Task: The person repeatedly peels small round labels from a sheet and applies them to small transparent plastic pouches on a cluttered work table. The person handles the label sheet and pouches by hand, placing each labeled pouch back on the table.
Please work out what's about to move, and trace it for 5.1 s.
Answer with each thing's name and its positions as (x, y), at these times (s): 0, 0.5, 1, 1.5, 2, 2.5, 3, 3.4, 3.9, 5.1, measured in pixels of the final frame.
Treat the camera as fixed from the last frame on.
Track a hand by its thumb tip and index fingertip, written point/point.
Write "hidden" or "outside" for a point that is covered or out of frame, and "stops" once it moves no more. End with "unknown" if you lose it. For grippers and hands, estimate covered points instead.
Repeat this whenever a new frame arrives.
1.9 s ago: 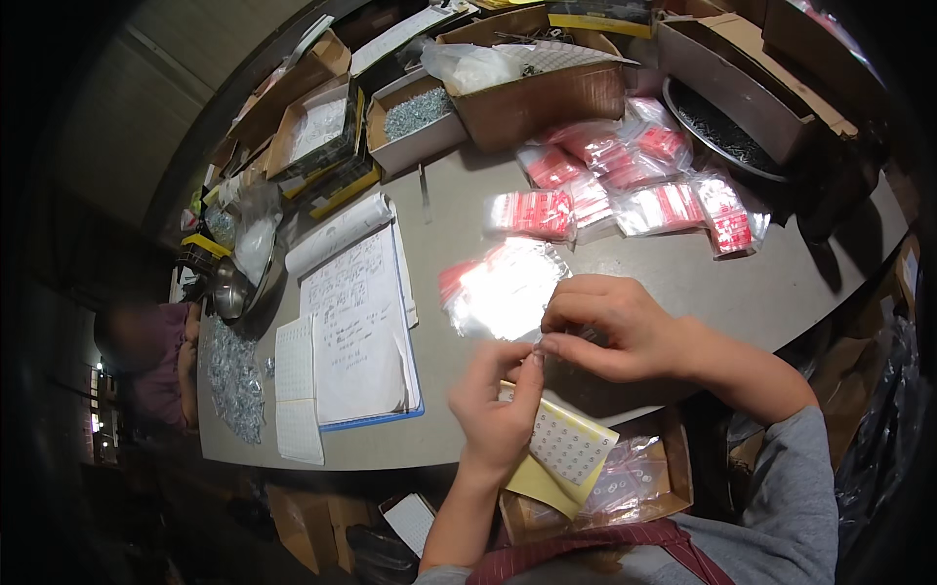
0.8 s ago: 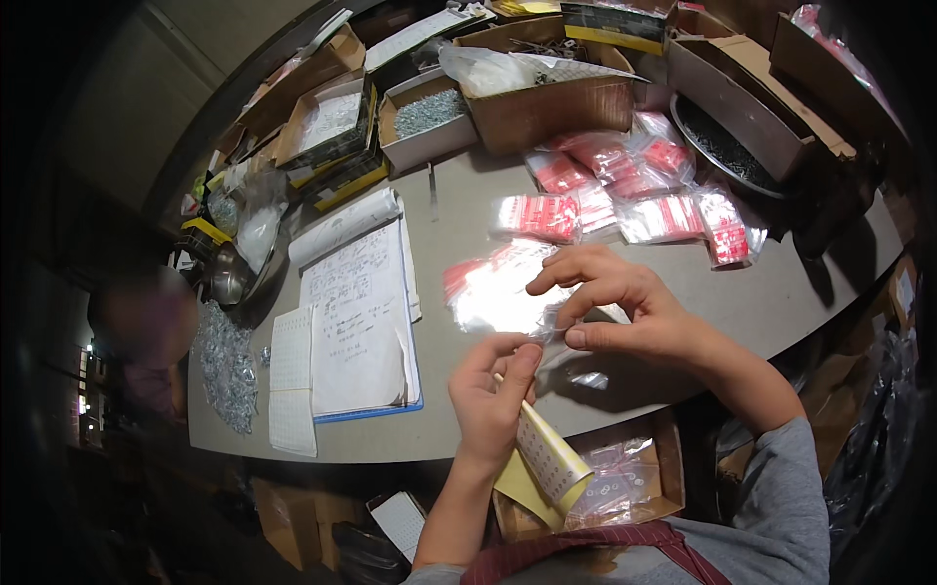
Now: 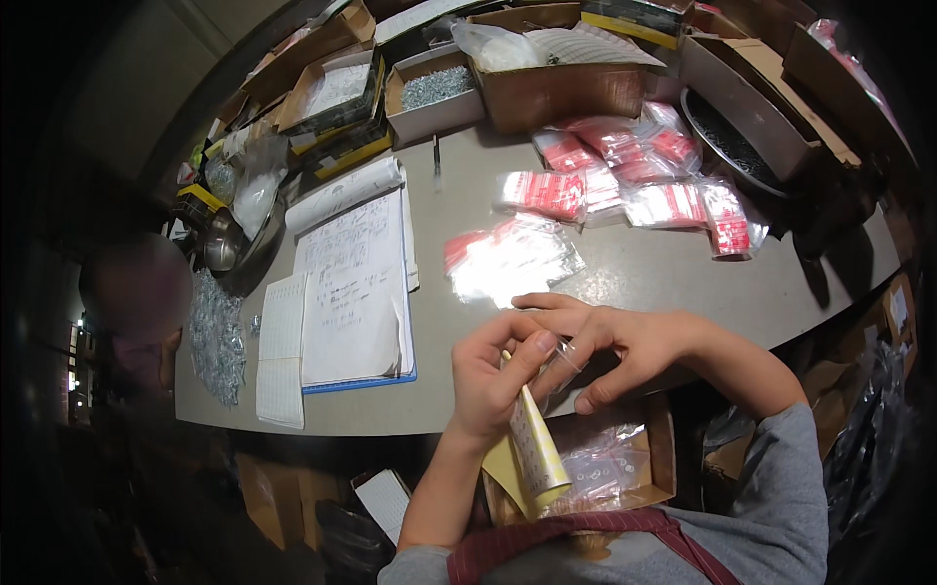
yellow-backed sheet of round labels: (527, 450) (536, 443) (548, 439) (549, 439) (544, 438) (545, 441) (524, 480) (505, 459) (511, 439) (476, 458)
small clear zip pouch: (556, 369) (563, 342) (565, 317) (570, 304) (546, 297) (554, 302) (551, 353) (527, 343) (527, 343) hidden
left hand: (545, 334)/(548, 337) (528, 329)/(530, 319) (535, 347)/(529, 334) (540, 343)/(527, 328) (525, 329)/(517, 319) (532, 334)/(525, 325) (514, 381)/(509, 371) (437, 353)/(447, 351) (486, 401)/(476, 375) (437, 427)/(423, 399)
right hand: (589, 410)/(550, 394) (584, 361)/(564, 370) (587, 312)/(520, 303) (599, 275)/(540, 306) (589, 248)/(524, 301) (571, 273)/(566, 288) (552, 320)/(540, 303) (530, 431)/(516, 372) (560, 384)/(555, 360) (577, 411)/(534, 358)

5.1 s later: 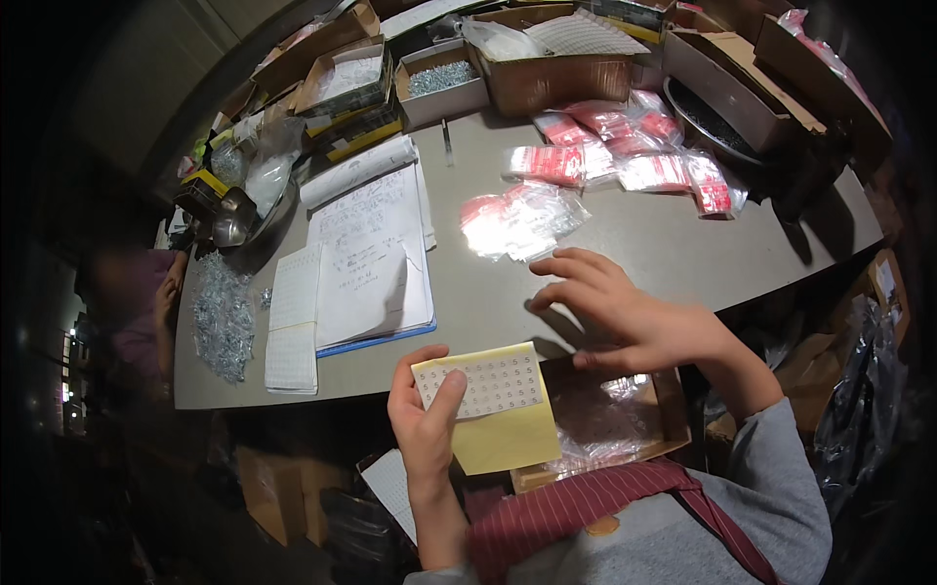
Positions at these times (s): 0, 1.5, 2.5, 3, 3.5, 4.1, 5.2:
yellow-backed sheet of round labels: (495, 405) (575, 401) (568, 405) (543, 405) (521, 370) (537, 386) (565, 400)
small clear zip pouch: hidden hidden hidden hidden (563, 223) (585, 256) (585, 256)
left hand: (457, 374)/(441, 350) (495, 376)/(506, 338) (546, 372)/(543, 369) (510, 368)/(508, 361) (486, 327)/(486, 326) (515, 352)/(512, 345) (555, 354)/(548, 357)
right hand: (590, 350)/(548, 297) (642, 366)/(607, 365) (610, 371)/(603, 354) (603, 288)/(604, 272) (575, 246)/(558, 203) (644, 361)/(617, 331) (597, 365)/(583, 338)

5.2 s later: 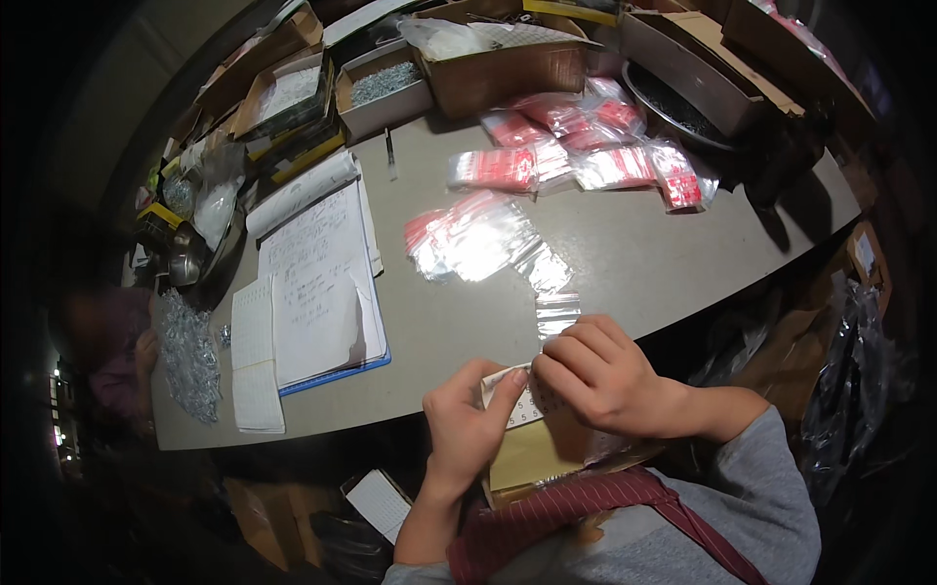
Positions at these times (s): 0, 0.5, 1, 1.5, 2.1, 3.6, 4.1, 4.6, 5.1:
yellow-backed sheet of round labels: (533, 424) (500, 433) (460, 410) (457, 406) (457, 440) (495, 474) (488, 491) (460, 459) (476, 417)
small clear zip pouch: (545, 268) (545, 268) (545, 266) (554, 304) (571, 314) (537, 384) (542, 394) (584, 414) hidden
left hand: (518, 377)/(512, 378) (471, 387)/(470, 389) (410, 369)/(416, 379) (404, 369)/(408, 378) (401, 394)/(407, 379) (472, 368)/(488, 397) (509, 414)/(512, 414) (433, 358)/(447, 366) (433, 315)/(442, 315)
right hand: (564, 385)/(545, 361) (574, 321)/(577, 306) (577, 315)/(568, 286) (574, 303)/(569, 283) (578, 310)/(579, 287) (551, 368)/(555, 335) (546, 377)/(551, 341) (563, 299)/(549, 268) (572, 316)/(554, 270)

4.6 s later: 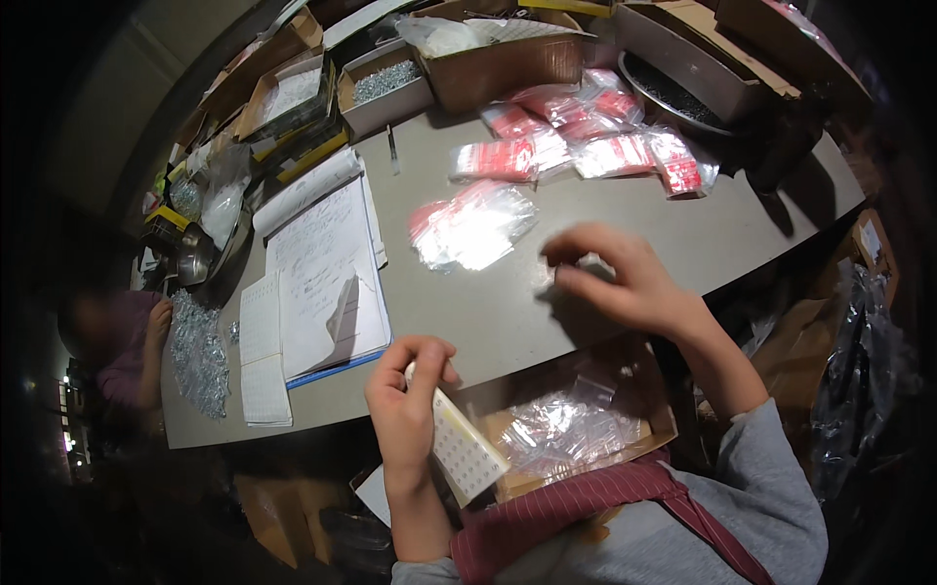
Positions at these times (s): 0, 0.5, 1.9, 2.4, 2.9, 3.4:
yellow-backed sheet of round labels: (464, 446) (481, 405) (513, 465) (517, 468) (490, 443) (494, 411)
small clear zip pouch: hidden hidden (567, 378) (558, 376) (574, 344) (545, 308)
left hand: (436, 345)/(451, 353) (436, 304)/(446, 304) (540, 380)/(530, 361) (537, 383)/(532, 378) (469, 349)/(471, 348) (443, 336)/(450, 328)
right hand: (565, 285)/(550, 255) (575, 303)/(556, 257) (580, 367)/(571, 358) (576, 377)/(575, 373) (571, 334)/(570, 321) (545, 389)/(524, 353)

